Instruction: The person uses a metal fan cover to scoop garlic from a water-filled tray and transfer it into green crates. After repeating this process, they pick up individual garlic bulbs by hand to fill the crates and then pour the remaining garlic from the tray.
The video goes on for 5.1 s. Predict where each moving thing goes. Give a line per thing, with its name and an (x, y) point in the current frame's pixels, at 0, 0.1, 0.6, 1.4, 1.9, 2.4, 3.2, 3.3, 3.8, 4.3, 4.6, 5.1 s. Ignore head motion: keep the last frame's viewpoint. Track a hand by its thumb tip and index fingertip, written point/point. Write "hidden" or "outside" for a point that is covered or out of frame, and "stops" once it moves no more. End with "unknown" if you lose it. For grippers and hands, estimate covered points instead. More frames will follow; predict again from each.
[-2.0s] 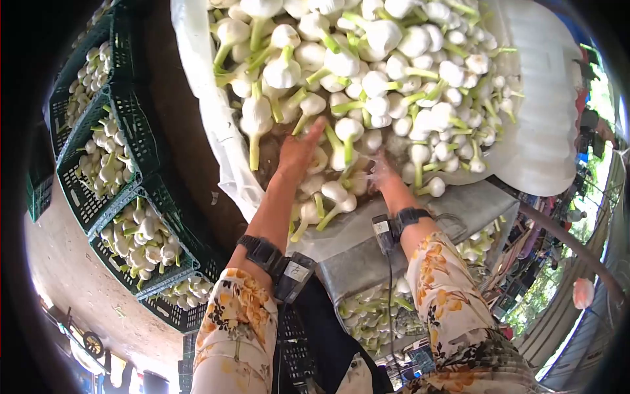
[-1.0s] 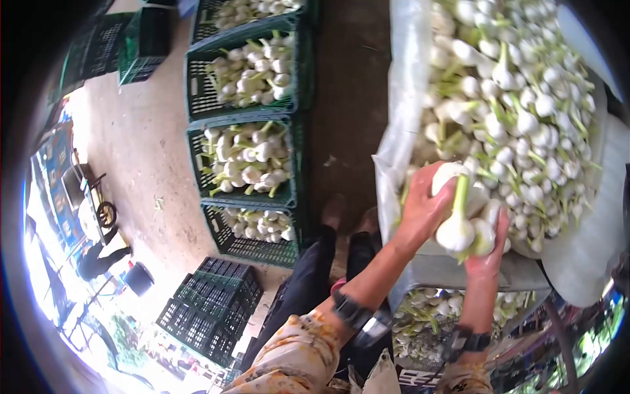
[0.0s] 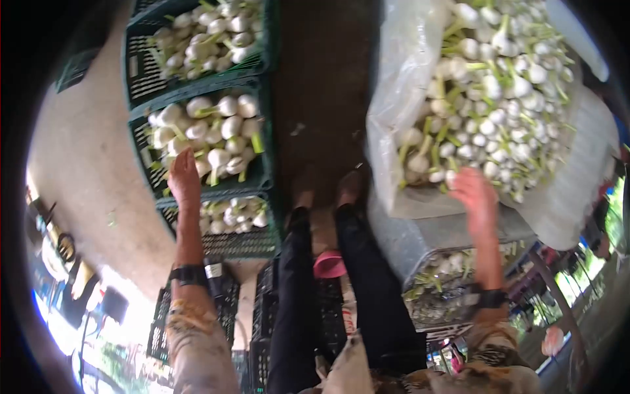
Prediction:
bunch of white garlic bulbs: hidden hidden hidden (460, 138) (456, 140) (499, 161) (176, 156) (176, 156) (176, 156) hidden hidden hidden
left hand: (197, 155)/(196, 150) (208, 167)/(203, 166) (217, 164)/(217, 162) (463, 116)/(436, 97) (460, 110)/(449, 109) (498, 148)/(475, 141) (158, 165)/(146, 166) (154, 158)/(142, 158) (147, 119)/(139, 117) (246, 160)/(252, 147) (311, 148)/(301, 149) (443, 108)/(415, 104)
right hand: (474, 173)/(461, 170) (485, 172)/(478, 175) (467, 146)/(451, 145) (479, 141)/(458, 137) (468, 130)/(457, 125) (518, 166)/(505, 156) (218, 154)/(218, 128) (216, 152)/(214, 124) (233, 169)/(217, 151) (479, 179)/(475, 174) (472, 133)/(478, 139) (469, 138)/(453, 140)

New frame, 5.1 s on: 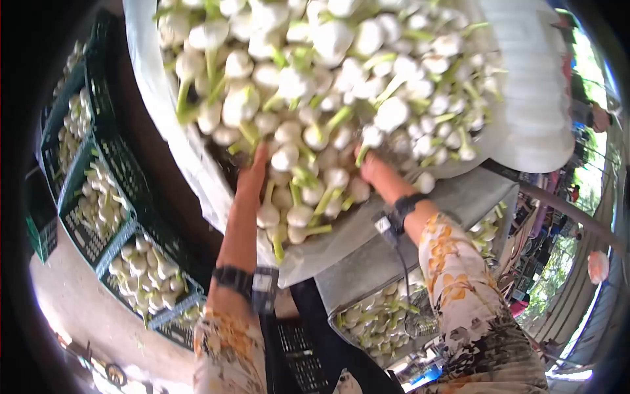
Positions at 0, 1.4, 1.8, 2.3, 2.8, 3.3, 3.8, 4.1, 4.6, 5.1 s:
bunch of white garlic bulbs: (307, 163) (271, 285) (197, 321) (197, 321) (197, 321) (197, 321) (197, 321) hidden hidden hidden
bunch of white garlic bulbs: hidden hidden hidden (313, 178) (328, 154) (368, 161) (236, 322) (210, 323) (202, 312) (202, 312)
left hand: (266, 146)/(256, 155) (188, 336)/(207, 318) (176, 351)/(180, 344) (271, 165)/(247, 154) (303, 138)/(296, 147) (333, 144)/(333, 139) (196, 364)/(200, 346) (193, 343)/(200, 333) (226, 342)/(219, 339) (205, 361)/(202, 357)
right hand: (348, 137)/(343, 146) (257, 319)/(255, 293) (197, 343)/(198, 330) (371, 135)/(364, 144) (353, 132)/(329, 148) (398, 136)/(376, 140) (246, 327)/(242, 302) (196, 335)/(200, 327) (195, 319)/(194, 314) (205, 363)/(201, 361)

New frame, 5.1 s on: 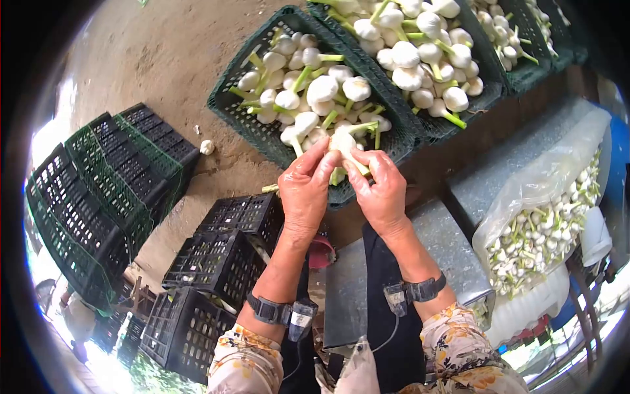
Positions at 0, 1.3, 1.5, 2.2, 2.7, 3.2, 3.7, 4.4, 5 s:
white garlic bulb with green stem: (343, 146) (338, 130) hidden hidden hidden hidden hidden hidden hidden
bunch of white garlic bulbs: hidden hidden hidden (506, 223) (513, 230) (525, 244) (534, 247) (392, 131) hidden
left hand: (337, 157)/(328, 141) (341, 143)/(335, 113) (378, 141)/(377, 136) (522, 213)/(506, 194) (525, 217)/(515, 208) (535, 241)/(528, 232) (547, 244)/(537, 232) (394, 141)/(395, 124) (527, 218)/(515, 200)
right hand: (352, 164)/(357, 154) (495, 287)/(495, 280) (498, 300)/(498, 294) (512, 237)/(496, 232) (525, 236)/(515, 224) (528, 258)/(523, 249) (539, 257)/(532, 245) (528, 262)/(523, 253) (516, 235)/(507, 228)

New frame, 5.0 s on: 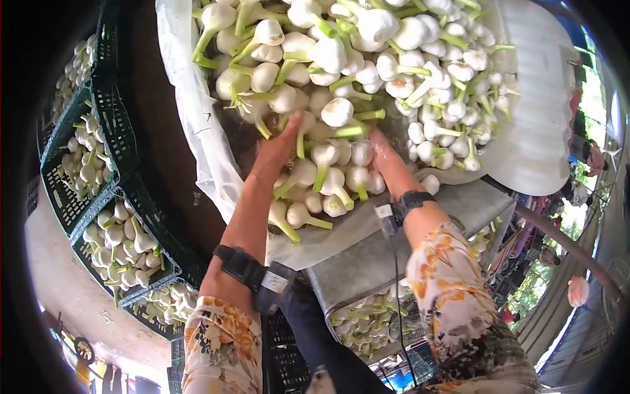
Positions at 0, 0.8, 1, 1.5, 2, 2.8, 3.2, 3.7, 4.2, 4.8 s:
bunch of white garlic bulbs: (333, 130) (343, 117) (387, 138) (166, 321) (173, 306) hidden hidden hidden hidden hidden
bunch of white garlic bulbs: hidden hidden hidden hidden hidden (324, 164) (331, 156) (186, 323) (169, 302) (166, 308)
left hand: (298, 116)/(282, 116) (341, 101)/(336, 104) (368, 120)/(364, 124) (140, 347)/(142, 335) (180, 330)/(175, 326) (310, 155)/(280, 144) (308, 160)/(295, 155) (167, 348)/(157, 336) (170, 333)/(160, 326) (158, 354)/(152, 351)
right hand: (362, 112)/(343, 124) (363, 108)/(348, 107) (398, 124)/(381, 111) (148, 332)/(145, 327) (210, 333)/(209, 318) (342, 135)/(341, 134) (369, 150)/(364, 143) (171, 342)/(174, 319) (175, 302)/(172, 294) (147, 320)/(135, 319)

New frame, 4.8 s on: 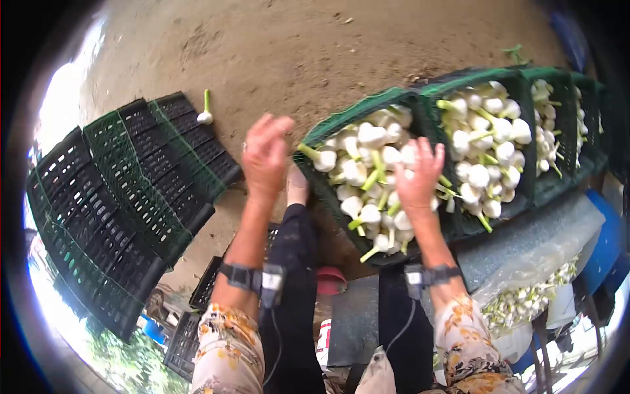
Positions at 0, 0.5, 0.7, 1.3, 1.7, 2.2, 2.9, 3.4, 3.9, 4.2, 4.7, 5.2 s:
white garlic bulb with long green stem: (205, 115) (204, 119) (206, 118) (225, 97) (417, 135) (408, 152) hidden hidden hidden hidden hidden hidden
white garlic bulb with green stem: hidden hidden hidden hidden hidden hidden hidden hidden hidden hidden (489, 316) (507, 350)
left hand: (275, 140)/(284, 123) (205, 122)/(193, 113) (208, 120)/(195, 111) (237, 100)/(225, 95) (418, 156)/(429, 137) (424, 180)/(424, 153) (408, 145)/(407, 123) (480, 288)/(487, 282) (481, 279)/(487, 277) (492, 315)/(497, 311) (484, 303)/(484, 297) (513, 343)/(506, 346)
right hand: (405, 165)/(419, 143) (411, 167)/(427, 140) (408, 165)/(409, 142) (447, 168)/(444, 164) (434, 288)/(443, 277) (437, 223)/(441, 217) (436, 201)/(434, 201) (485, 348)/(491, 346) (489, 306)/(480, 303) (489, 328)/(485, 329) (487, 317)/(490, 315) (501, 355)/(505, 357)

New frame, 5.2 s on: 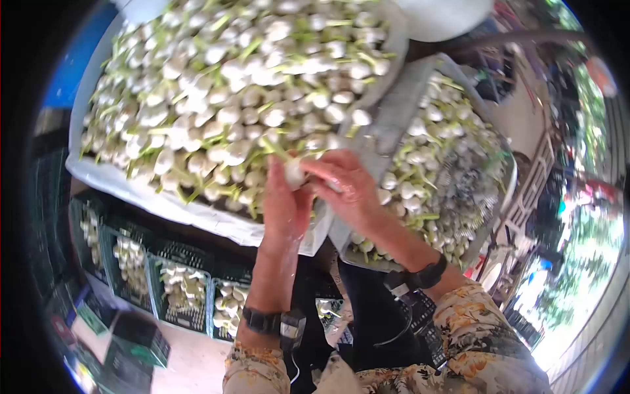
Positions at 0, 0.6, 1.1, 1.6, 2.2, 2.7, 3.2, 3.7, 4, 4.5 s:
white garlic bulb with green stem: (293, 172) (441, 214) hidden hidden hidden hidden hidden hidden hidden hidden
left hand: (268, 161)/(292, 154) (437, 200)/(441, 199) (410, 137)/(390, 120) (373, 88)/(356, 77) (385, 99)/(367, 87) (388, 105)/(370, 99) (339, 50)/(320, 46) (386, 59)/(373, 49) (392, 64)/(381, 58) (434, 64)/(421, 67)
right hand: (313, 188)/(307, 167) (507, 268)/(509, 265) (495, 247)/(496, 245) (479, 223)/(476, 223) (493, 227)/(492, 230) (521, 156)/(519, 158) (467, 128)/(467, 123) (443, 122)/(437, 117) (438, 117)/(434, 110) (523, 105)/(517, 88)

